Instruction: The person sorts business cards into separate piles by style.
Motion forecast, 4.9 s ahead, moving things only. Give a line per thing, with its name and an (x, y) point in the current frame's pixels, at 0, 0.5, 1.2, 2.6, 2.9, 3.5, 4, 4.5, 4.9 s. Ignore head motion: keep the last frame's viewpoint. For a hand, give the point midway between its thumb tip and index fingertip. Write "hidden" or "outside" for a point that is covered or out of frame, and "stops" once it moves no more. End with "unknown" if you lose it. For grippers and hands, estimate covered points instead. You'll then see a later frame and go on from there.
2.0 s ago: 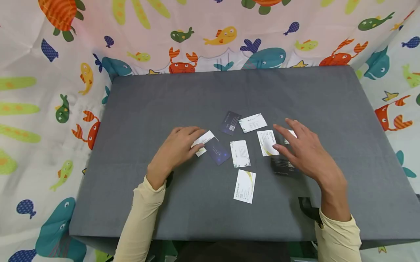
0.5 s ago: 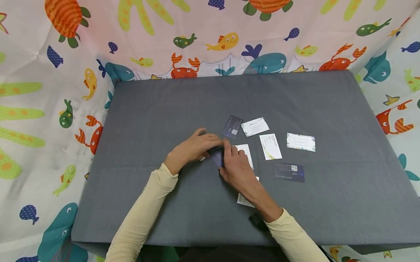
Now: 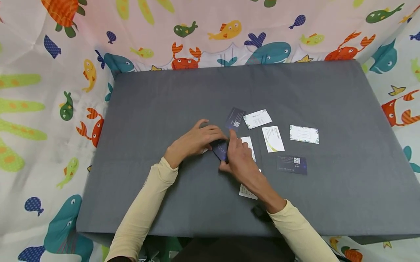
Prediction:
dark purple business card: (220, 149) (223, 146) (199, 126) (181, 121) (178, 122) (178, 122) (178, 122) (178, 122) hidden
dark purple business card: (235, 119) (235, 119) (235, 119) (235, 119) (235, 119) (237, 120) (237, 119) (226, 116) (185, 116)
left hand: (220, 144) (221, 142) (192, 123) (189, 119) (224, 122) (238, 123) (236, 123) (221, 116) (180, 115)
right hand: (228, 146) (231, 141) (204, 120) (201, 116) (235, 117) (238, 111) (239, 114) (229, 110) (191, 110)

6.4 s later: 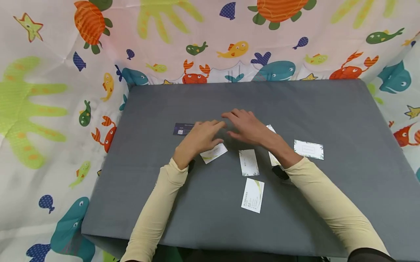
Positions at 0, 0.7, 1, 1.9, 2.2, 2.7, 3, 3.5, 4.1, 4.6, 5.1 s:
dark purple business card: (300, 178) (301, 178) (300, 179) (251, 149) (201, 128) (186, 129) stops
white card with yellow stripe: (214, 152) (214, 152) (214, 152) (214, 152) (214, 152) (214, 152) (214, 152) (216, 151) (215, 146) (216, 131) (217, 132)
left hand: (226, 135) (294, 174) (293, 175) (243, 146) (198, 126) (182, 125) (183, 126) (213, 148) (210, 141) (212, 127) (219, 131)
right hand: (226, 125) (298, 165) (300, 176) (253, 142) (206, 124) (189, 125) (191, 126) (221, 147) (221, 141) (222, 128) (228, 132)

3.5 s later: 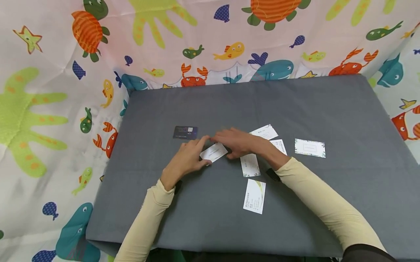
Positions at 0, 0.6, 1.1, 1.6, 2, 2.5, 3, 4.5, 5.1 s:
white card with yellow stripe: (214, 153) (213, 147) (214, 133) (215, 134) (214, 132) (214, 132) (214, 132) hidden hidden
white card with yellow stripe: (255, 196) (255, 196) (255, 196) (255, 196) (255, 196) (253, 192) (249, 186) (213, 133) (214, 135)
left hand: (212, 150) (209, 143) (211, 129) (217, 133) (256, 204) (251, 213) (242, 190) (209, 135) (258, 139)
right hand: (220, 149) (220, 143) (221, 130) (226, 133) (246, 172) (251, 186) (250, 177) (217, 128) (268, 132)

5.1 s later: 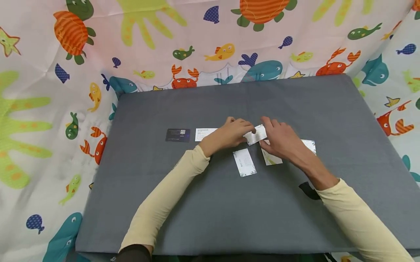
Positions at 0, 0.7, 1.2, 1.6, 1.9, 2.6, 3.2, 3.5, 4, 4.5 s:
white card with yellow stripe: (271, 154) (273, 150) (272, 151) (259, 145) (211, 135) (198, 137) (205, 138) (209, 134) stops
white card with floral border: (257, 135) (257, 135) (257, 135) (257, 135) (257, 135) (257, 135) (257, 135) (257, 135) (266, 135) (247, 131)
left hand: (251, 138) (270, 146) (271, 147) (259, 137) (213, 129) (198, 134) (212, 136) (236, 135) (257, 136) (238, 131)
right hand: (261, 131) (277, 153) (283, 150) (272, 139) (225, 125) (209, 128) (227, 128) (255, 128) (262, 131) (247, 126)

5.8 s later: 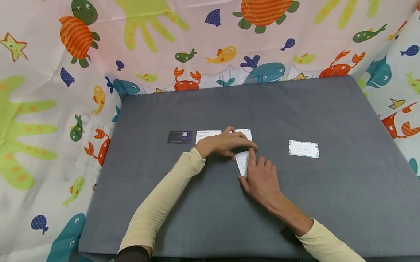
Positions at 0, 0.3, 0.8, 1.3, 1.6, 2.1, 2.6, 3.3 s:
white card with floral border: (243, 163) (244, 161) (237, 133) (237, 136) (237, 137) (235, 137) (235, 137) hidden
white card with floral border: (304, 149) (304, 149) (304, 149) (304, 149) (304, 149) (304, 149) (305, 153) (241, 136)
left hand: (246, 153) (245, 154) (234, 134) (233, 136) (233, 137) (274, 139) (300, 150) (238, 132)
right hand: (246, 162) (250, 159) (243, 127) (240, 128) (239, 129) (294, 135) (308, 147) (246, 128)

